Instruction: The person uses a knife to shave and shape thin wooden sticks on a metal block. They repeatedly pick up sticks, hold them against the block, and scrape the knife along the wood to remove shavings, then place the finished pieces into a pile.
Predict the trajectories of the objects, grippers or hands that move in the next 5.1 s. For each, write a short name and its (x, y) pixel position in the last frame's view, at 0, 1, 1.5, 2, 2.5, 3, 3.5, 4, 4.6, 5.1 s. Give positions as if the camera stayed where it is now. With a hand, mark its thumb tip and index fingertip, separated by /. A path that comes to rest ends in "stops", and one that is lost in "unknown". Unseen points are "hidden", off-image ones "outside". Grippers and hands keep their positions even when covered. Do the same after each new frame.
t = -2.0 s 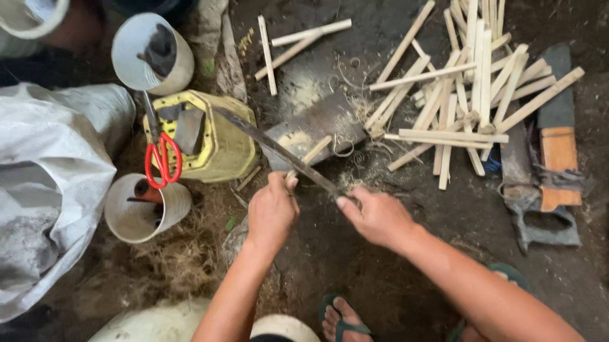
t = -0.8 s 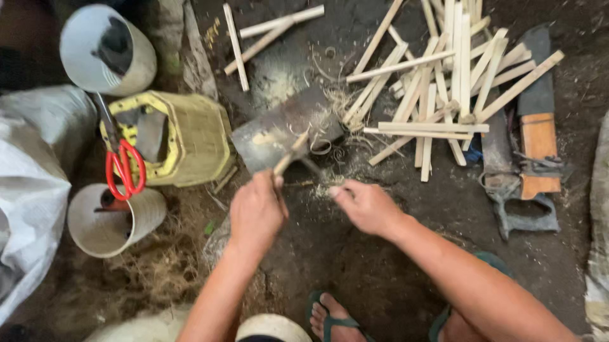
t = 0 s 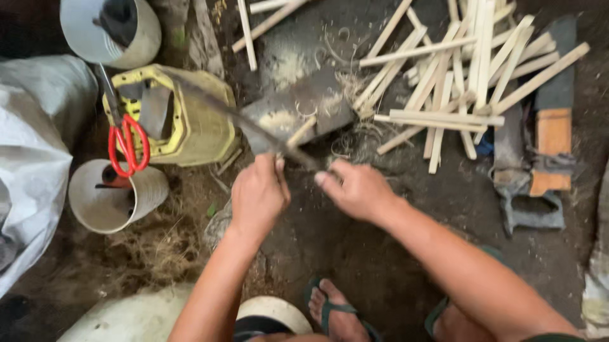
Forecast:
long dark knife: (262, 133) (312, 128) (316, 150) (329, 150) (312, 159) (326, 158) (322, 154) (310, 143) (312, 140) (300, 140)
thin pale wooden stick: (289, 144) (289, 152) (292, 155) (295, 156) (296, 163) (292, 161) (289, 156) (285, 158) (287, 149) (287, 147)
left hand: (280, 168)/(271, 164) (281, 170)/(272, 165) (276, 184)/(279, 164) (282, 187)/(288, 168) (279, 186)/(287, 173) (276, 189)/(282, 176) (277, 182)/(276, 167) (281, 171)/(271, 165) (282, 168)/(273, 159) (275, 166)/(266, 160)
right hand: (328, 176)/(340, 175) (340, 167)/(353, 180) (341, 177)/(348, 181) (347, 173)/(357, 187) (339, 184)/(343, 191) (349, 179)/(354, 184) (345, 176)/(352, 182) (338, 174)/(350, 182) (337, 170)/(346, 179) (333, 174)/(344, 181)

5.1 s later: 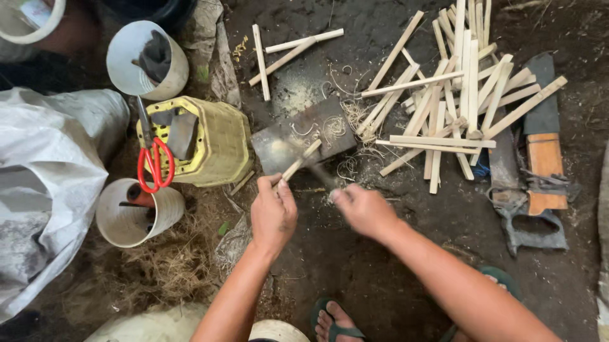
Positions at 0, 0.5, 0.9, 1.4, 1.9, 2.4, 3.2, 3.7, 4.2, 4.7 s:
long dark knife: (306, 161) (297, 160) (312, 158) (336, 146) (317, 151) (325, 150) (318, 150) (316, 155) (283, 159) (318, 143)
thin pale wooden stick: (295, 166) (288, 172) (284, 171) (239, 151) (344, 160) (284, 182) (281, 165) stops
left hand: (283, 183)/(276, 179) (277, 182)/(271, 182) (274, 180)/(269, 182) (192, 177)/(200, 173) (340, 221)/(337, 199) (258, 158)/(262, 150) (276, 167)/(265, 177) (277, 174)/(270, 184) (276, 177)/(269, 182) (273, 178)/(269, 178)
right hand: (337, 192)/(348, 200) (332, 198)/(341, 202) (335, 189)/(346, 201) (362, 192)/(381, 191) (360, 142)/(351, 136) (350, 174)/(351, 170) (341, 190)/(332, 210) (330, 182)/(333, 209) (332, 191)/(337, 213) (343, 184)/(345, 208)

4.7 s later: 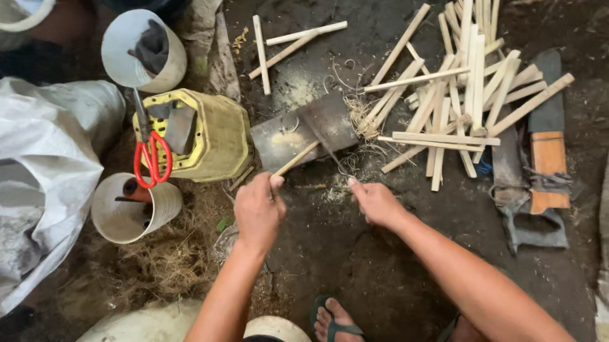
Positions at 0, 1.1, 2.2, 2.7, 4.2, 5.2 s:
long dark knife: (324, 143) (320, 143) (292, 158) (264, 166) (291, 165) (331, 162)
thin pale wooden stick: (286, 167) (290, 172) (297, 175) (294, 173) (286, 170) (304, 180)
left hand: (278, 179)/(274, 179) (282, 189)/(278, 178) (283, 198)/(285, 181) (279, 191)/(275, 183) (267, 175)/(269, 172) (284, 194)/(295, 186)
right hand: (348, 184)/(350, 209) (345, 180)/(351, 191) (341, 190)/(345, 197) (328, 212)/(336, 222) (335, 207)/(344, 218) (341, 184)/(351, 197)

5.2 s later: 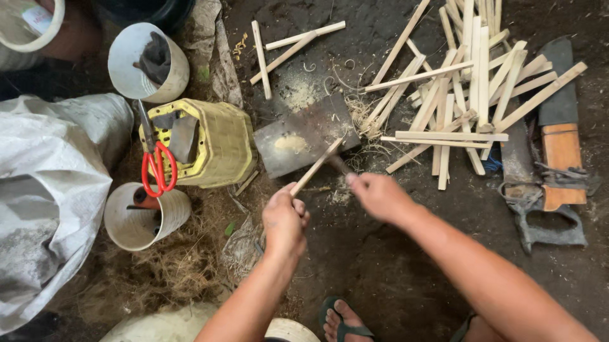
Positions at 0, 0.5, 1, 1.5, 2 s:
long dark knife: (333, 159) (261, 165) (339, 154) (279, 173) (339, 138)
thin pale wooden stick: (306, 178) (301, 171) (299, 173) (300, 166) (261, 146)
left hand: (287, 192)/(298, 183) (280, 187)/(293, 184) (278, 187)/(291, 178) (279, 187)/(294, 183) (236, 174)/(248, 160)
right hand: (344, 181)/(354, 194) (330, 200)/(340, 211) (353, 181)/(358, 192) (334, 204)/(347, 210) (365, 181)/(389, 165)

